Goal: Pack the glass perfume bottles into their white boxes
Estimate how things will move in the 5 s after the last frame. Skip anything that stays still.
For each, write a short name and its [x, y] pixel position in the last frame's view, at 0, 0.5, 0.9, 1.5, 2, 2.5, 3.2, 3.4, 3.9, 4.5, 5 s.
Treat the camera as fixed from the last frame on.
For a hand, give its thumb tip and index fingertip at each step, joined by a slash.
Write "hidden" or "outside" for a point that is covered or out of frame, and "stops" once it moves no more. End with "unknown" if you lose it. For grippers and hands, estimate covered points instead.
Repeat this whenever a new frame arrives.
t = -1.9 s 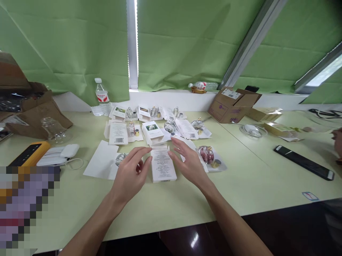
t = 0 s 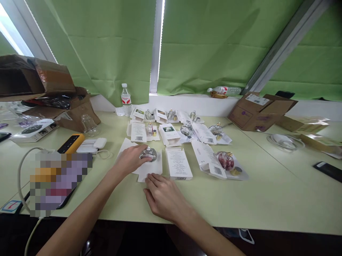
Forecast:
white cardboard insert: [141, 166] [144, 167] [144, 170] [145, 174] [135, 175] [132, 167] [160, 115] [159, 123] [154, 134] [158, 133] [160, 133]
left hand: [150, 158]/[148, 151] [152, 156]/[149, 150] [152, 155]/[149, 150] [147, 157]/[145, 144] [125, 177]/[119, 166] [117, 177]/[114, 175] [144, 121]/[146, 123] [152, 127]/[153, 127] [162, 143]/[160, 152] [161, 146]/[159, 146] [163, 145]/[160, 146]
right hand: [147, 190]/[145, 182] [147, 193]/[148, 193] [146, 196]/[148, 197] [146, 201]/[152, 207] [144, 204]/[149, 209] [162, 176]/[172, 156] [180, 129]/[180, 130] [183, 131]/[181, 136] [185, 137]/[182, 140] [185, 137]/[181, 139] [188, 136]/[189, 145]

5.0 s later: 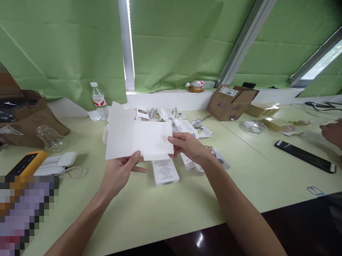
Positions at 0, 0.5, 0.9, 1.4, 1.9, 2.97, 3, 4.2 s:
white cardboard insert: [139, 137] [143, 139] [142, 138] [140, 140] [139, 142] [155, 136] [155, 136] [153, 138]
left hand: [142, 153]/[141, 152] [148, 157]/[148, 155] [156, 164]/[157, 159] [152, 160]/[153, 164] [149, 163]/[150, 171] [152, 161]/[143, 140] [151, 161]/[143, 140] [144, 154]/[139, 139]
right hand: [169, 138]/[172, 147] [167, 141]/[172, 147] [165, 142]/[170, 149] [165, 143]/[167, 149] [163, 147]/[166, 151] [163, 141]/[163, 150] [163, 141]/[163, 150] [167, 133]/[163, 150]

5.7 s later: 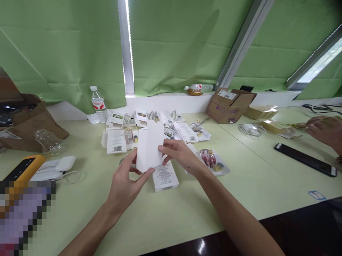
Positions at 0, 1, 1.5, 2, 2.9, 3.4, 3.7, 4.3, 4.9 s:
white cardboard insert: [151, 146] [157, 148] [155, 149] [156, 149] [156, 149] [155, 148] [157, 151] [149, 151] [170, 134]
left hand: [150, 169]/[141, 148] [150, 170]/[156, 156] [148, 170]/[154, 155] [143, 168]/[147, 173] [150, 164]/[149, 154] [145, 160]/[151, 156] [146, 161]/[156, 161] [152, 170]/[157, 158] [150, 163]/[154, 164]
right hand: [160, 147]/[159, 154] [167, 136]/[151, 150] [161, 146]/[154, 155] [161, 146]/[158, 157] [161, 144]/[154, 148] [162, 146]/[152, 150] [156, 159]/[152, 147] [157, 159]/[150, 140] [173, 132]/[168, 130]

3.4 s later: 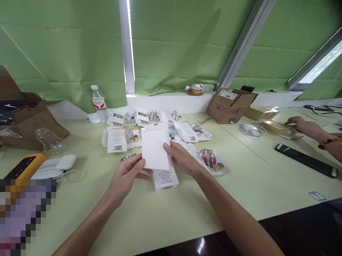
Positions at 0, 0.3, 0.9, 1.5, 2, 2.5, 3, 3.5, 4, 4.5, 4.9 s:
white cardboard insert: [156, 148] [158, 151] [150, 151] [171, 133] [166, 144] [164, 146] [171, 133] [168, 136] [163, 139] stops
white perfume box with printed text: [165, 178] [165, 178] [165, 178] [165, 178] [165, 178] [160, 177] [164, 179] [165, 184] [169, 187] [168, 188] [168, 185]
left hand: [146, 160]/[152, 155] [147, 160]/[157, 160] [153, 170]/[158, 158] [151, 163]/[154, 164] [157, 174]/[153, 164] [156, 171]/[152, 159] [161, 183]/[149, 151] [158, 175]/[155, 160] [162, 178]/[157, 159] [162, 178]/[154, 164] [158, 175]/[148, 163]
right hand: [163, 145]/[153, 149] [157, 159]/[153, 146] [158, 159]/[151, 139] [174, 132]/[169, 130] [164, 142]/[165, 145] [164, 144]/[163, 146] [174, 132]/[171, 130] [171, 135]/[168, 131] [166, 140]/[163, 136] [165, 144]/[162, 138] [165, 144]/[162, 138]

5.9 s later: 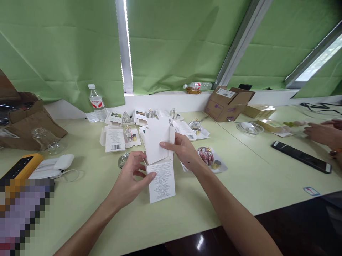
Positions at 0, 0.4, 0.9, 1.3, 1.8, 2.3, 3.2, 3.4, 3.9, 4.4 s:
white cardboard insert: [160, 141] [155, 143] [156, 143] [157, 144] [159, 144] [160, 145] [160, 145] [160, 146] stops
left hand: [154, 171]/[146, 161] [155, 171]/[147, 154] stops
right hand: [162, 143]/[160, 139] [161, 146]/[158, 142] [166, 139]/[163, 123] [168, 136]/[164, 128] [167, 136]/[165, 135] [169, 136]/[169, 140] [168, 138]/[167, 129] [168, 138]/[171, 123] [170, 136]/[169, 123] [168, 138]/[165, 130]

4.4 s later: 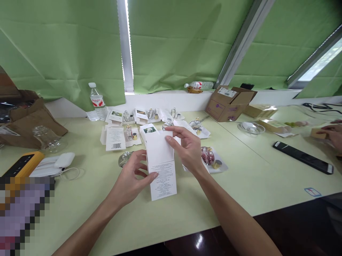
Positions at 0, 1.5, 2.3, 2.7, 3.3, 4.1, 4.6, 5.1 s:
white cardboard insert: [160, 147] [159, 153] [158, 155] [158, 155] [158, 154] [157, 157] [153, 161] [153, 156]
right hand: [169, 137]/[166, 129] [162, 145]/[158, 143] [157, 151]/[154, 151] [157, 151]/[153, 151] [157, 151]/[153, 150] [156, 154]/[152, 154] [157, 159]/[158, 167] [157, 160]/[148, 154]

